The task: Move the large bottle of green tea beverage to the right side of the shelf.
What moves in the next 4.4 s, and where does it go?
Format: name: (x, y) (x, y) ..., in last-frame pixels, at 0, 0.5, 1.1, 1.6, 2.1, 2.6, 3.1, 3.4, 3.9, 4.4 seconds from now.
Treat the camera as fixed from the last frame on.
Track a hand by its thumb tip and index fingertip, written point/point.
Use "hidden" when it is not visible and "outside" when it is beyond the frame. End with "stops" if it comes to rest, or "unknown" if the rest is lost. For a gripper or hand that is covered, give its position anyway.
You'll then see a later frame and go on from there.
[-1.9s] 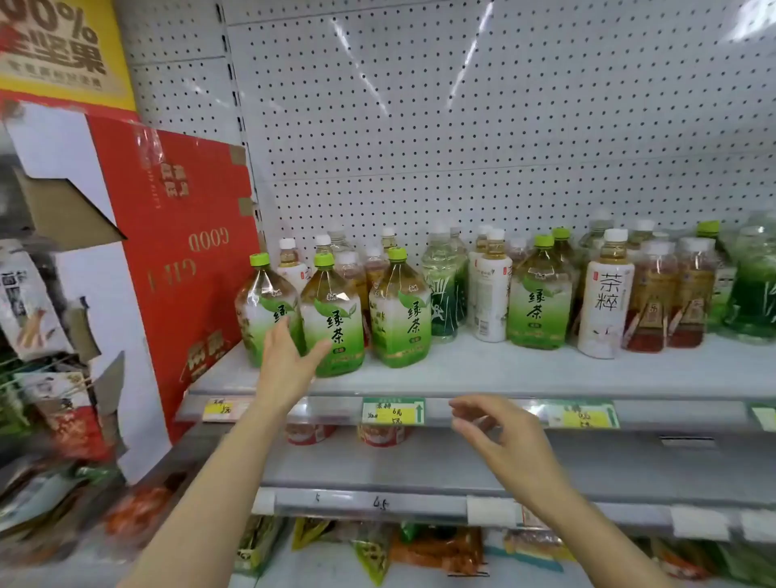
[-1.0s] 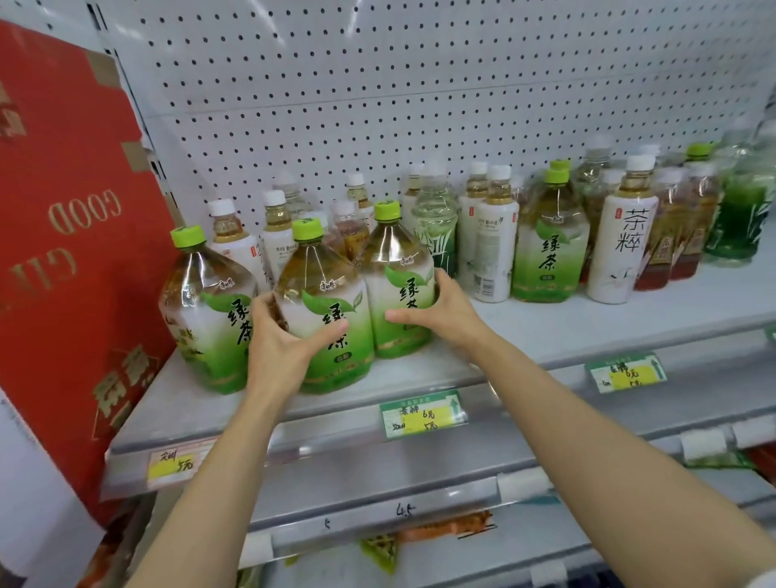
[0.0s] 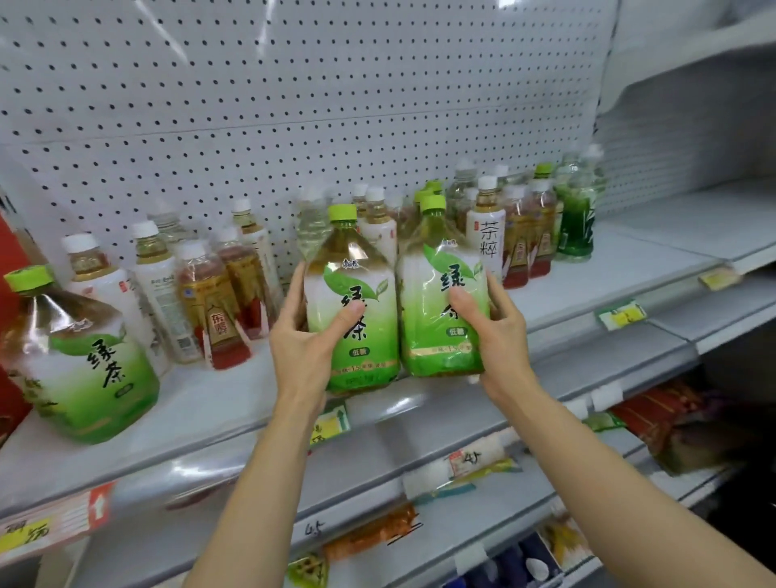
large green tea bottle: (350, 303) (520, 297) (644, 252) (669, 220) (654, 214) (630, 206) (602, 205) stops
large green tea bottle: (441, 291) (633, 311) (765, 281) outside (756, 200) (685, 196) (649, 195) stops
clear green sport-cap bottle: (581, 209) (581, 209) (581, 209) (581, 209) (581, 209) (581, 209) (581, 209) (581, 209) (578, 207) (590, 195)
clear green sport-cap bottle: (566, 182) (566, 182) (566, 182) (566, 182) (566, 182) (566, 182) (566, 182) (566, 182) (566, 182) (562, 197)
left hand: (365, 297)/(306, 258) (537, 301)/(476, 257) (670, 248)/(606, 216) (700, 215)/(635, 195) (690, 201)/(626, 197) (662, 199)/(603, 186) (630, 200)/(580, 192) (631, 189)/(614, 174) (590, 205)/(561, 199) (611, 189)/(562, 184)
right hand: (446, 292)/(466, 266) (640, 317)/(645, 293) (772, 284)/outside outside (761, 202)/(750, 193) (686, 202)/(682, 185) (649, 204)/(647, 183) (659, 200)/(663, 182) (625, 180)/(624, 153) (555, 195)/(565, 155)

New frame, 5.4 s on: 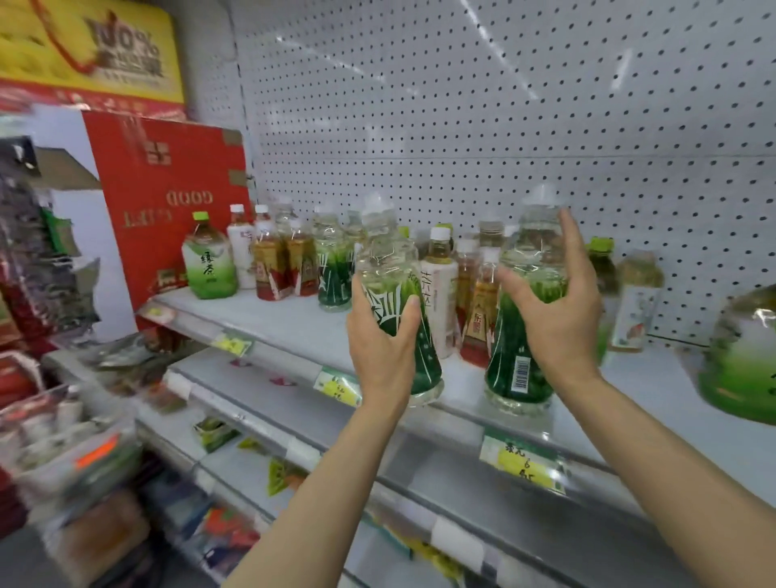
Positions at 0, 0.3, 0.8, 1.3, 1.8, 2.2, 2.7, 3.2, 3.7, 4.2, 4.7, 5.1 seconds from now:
large green tea bottle: (209, 259) (209, 259) (209, 259) (209, 259) (209, 259) (209, 259) (187, 264) (190, 256) (235, 271) (271, 300) (322, 372) (345, 411)
clear green sport-cap bottle: (395, 306) (263, 302) (172, 293) (138, 259) (148, 250) (143, 251) (140, 242) (186, 250) (211, 253) (199, 261) stops
clear green sport-cap bottle: (530, 306) (381, 297) (266, 273) (238, 260) stops
left hand: (417, 292)/(357, 266) (274, 291)/(240, 266) (178, 284)/(144, 266) (141, 253)/(118, 241) (149, 251)/(134, 229) (141, 253)/(133, 233) (140, 243)/(130, 223) (188, 250)/(175, 231) (214, 258)/(199, 235) (257, 244)/(258, 222) (401, 289)/(403, 228) (391, 293)/(386, 239)
right hand: (498, 266)/(567, 207) (354, 259)/(410, 211) (241, 244)/(283, 205) (217, 239)/(250, 210) (211, 238)/(239, 212) (180, 236)/(209, 203) (163, 264)/(184, 208) (161, 246)/(195, 213) (210, 258)/(245, 227) (243, 282)/(285, 250) (298, 341)/(346, 307) (322, 371)/(381, 351)

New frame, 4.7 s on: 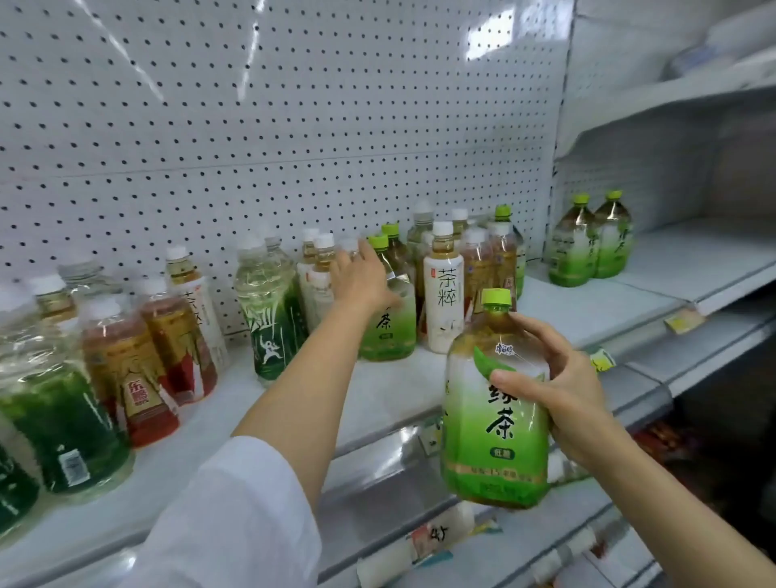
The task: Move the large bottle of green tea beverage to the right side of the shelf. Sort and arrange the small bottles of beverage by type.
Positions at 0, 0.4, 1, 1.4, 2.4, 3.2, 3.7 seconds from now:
large green tea bottle: (496, 406) (567, 410) (748, 386) (756, 330) (664, 244) (642, 243) (642, 243)
large green tea bottle: (388, 309) (390, 314) (555, 304) (607, 271) (609, 256) (606, 250) (604, 250)
left hand: (405, 300)/(359, 238) (420, 305)/(363, 254) (606, 270)/(518, 231) (656, 243)/(581, 207) (639, 241)/(594, 216) (615, 266)/(582, 224) (515, 235)/(505, 222)
right hand: (491, 385)/(503, 319) (565, 383)/(591, 328) (775, 361)/outside (769, 305)/outside (676, 232)/(667, 203) (653, 232)/(655, 208) (578, 268)/(568, 249)

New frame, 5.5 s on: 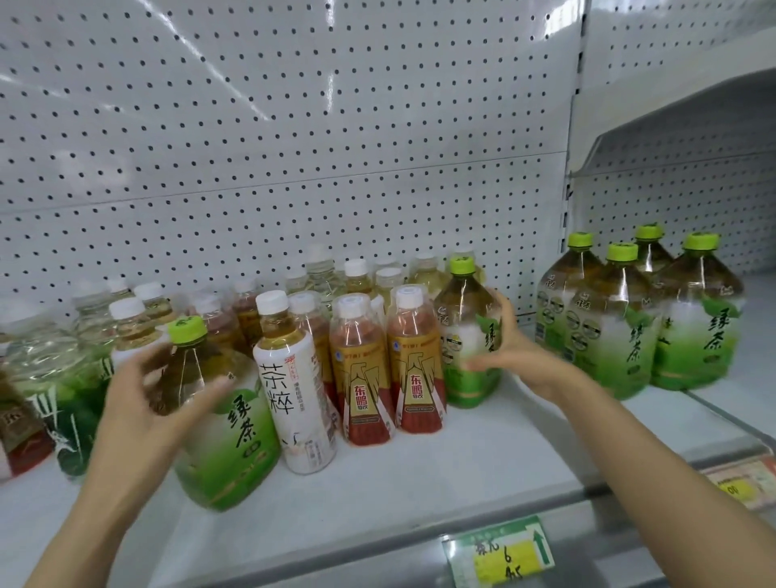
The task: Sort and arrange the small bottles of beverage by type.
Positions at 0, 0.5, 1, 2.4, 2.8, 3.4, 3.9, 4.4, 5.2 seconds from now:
large green tea bottle: (216, 418) (312, 396) (458, 362) (653, 351) stops
large green tea bottle: (467, 336) (494, 349) (706, 325) (740, 342) (756, 339) (756, 339) hidden hidden hidden
pale yellow drink bottle with fruit label: (469, 300) (469, 300) (469, 300) (469, 300) (469, 300) (469, 300) (465, 298) (467, 327) (465, 333)
amber energy drink bottle with gold label: (416, 360) (416, 360) (416, 360) (416, 360) (416, 360) (416, 360) (386, 417) (384, 416) (381, 412)
white-label tea bottle: (292, 384) (292, 384) (292, 384) (292, 384) (292, 384) (292, 384) (292, 384) (292, 384) (256, 400)
right hand: (453, 364)/(481, 291) (479, 350)/(505, 315) (723, 352)/(687, 298) (746, 345)/(765, 301) (688, 364)/(710, 303) (468, 351)/(477, 310) (446, 317)/(478, 277) (448, 350)/(484, 321) (350, 441)/(381, 370)

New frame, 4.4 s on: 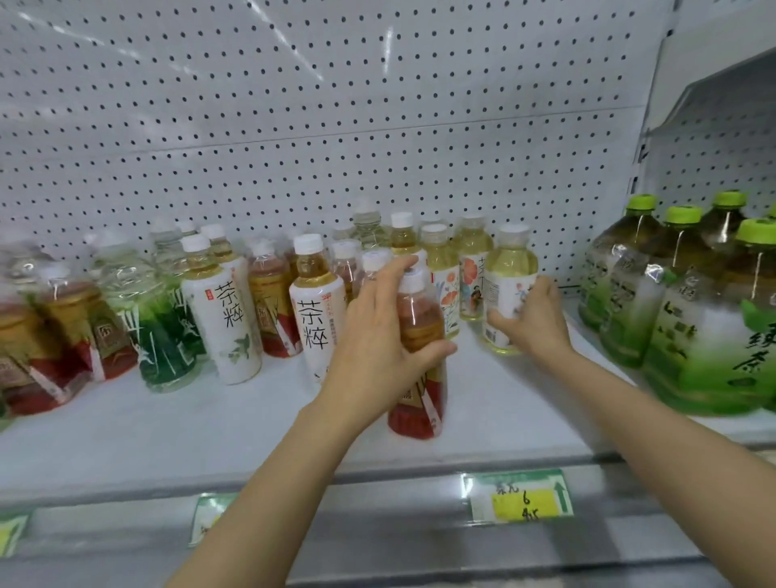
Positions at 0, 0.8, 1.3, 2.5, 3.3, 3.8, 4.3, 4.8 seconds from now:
clear green sport-cap bottle: (143, 315) (143, 315) (143, 315) (143, 315) (143, 315) (134, 320) outside outside
amber energy drink bottle with gold label: (418, 358) (416, 355) (339, 358) (267, 348) stops
amber energy drink bottle with gold label: (376, 269) (376, 269) (376, 269) (352, 334) (281, 339) stops
white-label tea bottle: (318, 309) (304, 331) (167, 352) (165, 329) (172, 343) (197, 336) (191, 331) (192, 332)
left hand: (459, 342)/(415, 253) (337, 331)/(294, 308) (206, 340)/(155, 321) (192, 329)/(158, 298) (110, 285)/(93, 280) (159, 317)/(120, 295) (35, 320)/outside outside
right hand: (487, 311)/(528, 286) (385, 376)/(418, 317) (308, 382)/(345, 334) (331, 355)/(384, 301) (135, 385)/(205, 315) (168, 374)/(217, 321) (175, 382)/(215, 306) (27, 424)/(35, 350)

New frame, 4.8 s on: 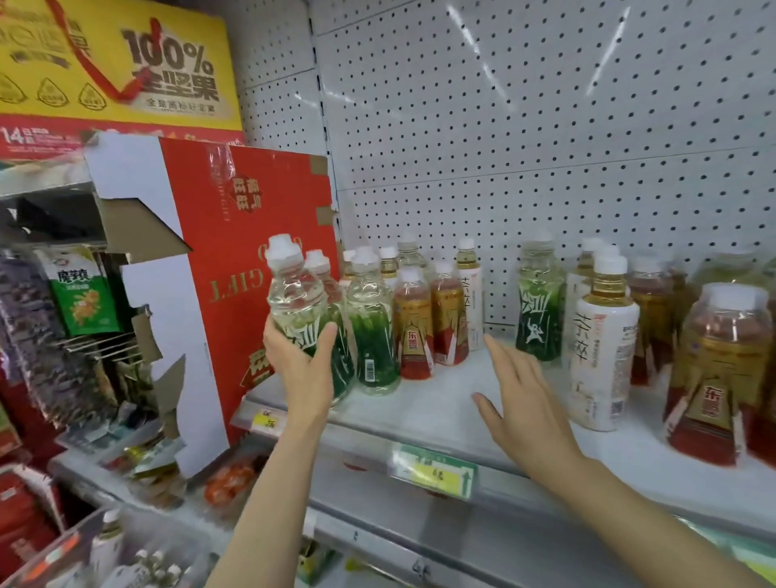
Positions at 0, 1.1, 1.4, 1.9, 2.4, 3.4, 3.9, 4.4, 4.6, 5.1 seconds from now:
clear green sport-cap bottle: (306, 325) (286, 312) stops
white-label tea bottle: (389, 273) (389, 273) (389, 273) (389, 292) (393, 217) (535, 278) (517, 340) (519, 342) (516, 342) (495, 335)
white-label tea bottle: (349, 269) hidden hidden hidden hidden hidden (478, 330) (478, 307) stops
left hand: (335, 322)/(277, 311) (313, 307)/(291, 295) (306, 218)/(295, 199) (359, 256)/(350, 253) (358, 257)/(358, 250) unknown
right hand: (472, 390)/(487, 329) (353, 326)/(380, 316) (385, 250)/(396, 236) (383, 258)/(399, 248) (402, 161)/(415, 157) (552, 184)/(561, 181) (519, 263)/(533, 257) (519, 277)/(540, 255) (513, 278)/(537, 255) (479, 297)/(510, 261)

